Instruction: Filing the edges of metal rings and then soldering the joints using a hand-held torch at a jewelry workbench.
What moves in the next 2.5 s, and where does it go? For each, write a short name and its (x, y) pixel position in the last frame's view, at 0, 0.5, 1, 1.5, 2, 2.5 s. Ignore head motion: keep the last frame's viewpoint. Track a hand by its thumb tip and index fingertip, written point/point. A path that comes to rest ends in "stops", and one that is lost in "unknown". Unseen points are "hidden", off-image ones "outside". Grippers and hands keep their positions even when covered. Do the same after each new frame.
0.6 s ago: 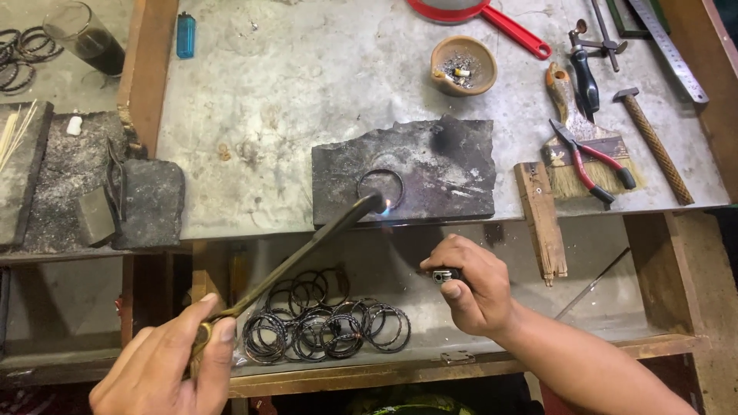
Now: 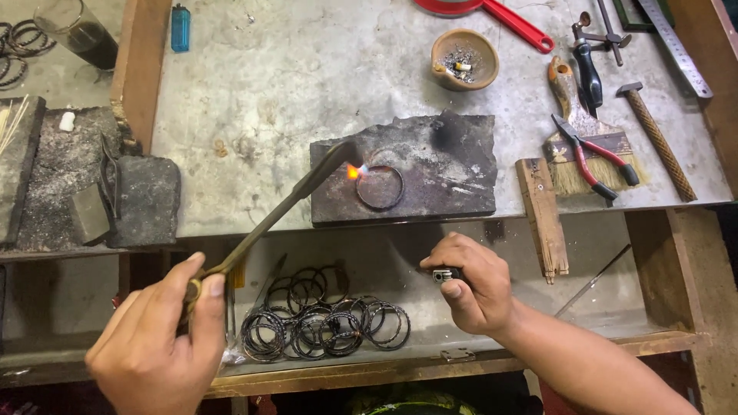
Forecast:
brass hand-held soldering torch: (272, 219) (301, 252) (261, 257) (283, 210) (302, 251) (261, 266)
left hand: (213, 275)/(200, 257) (243, 299)/(226, 276) (192, 317)/(180, 294) (227, 263)/(215, 243) (248, 297)/(230, 278) (194, 333)/(184, 310)

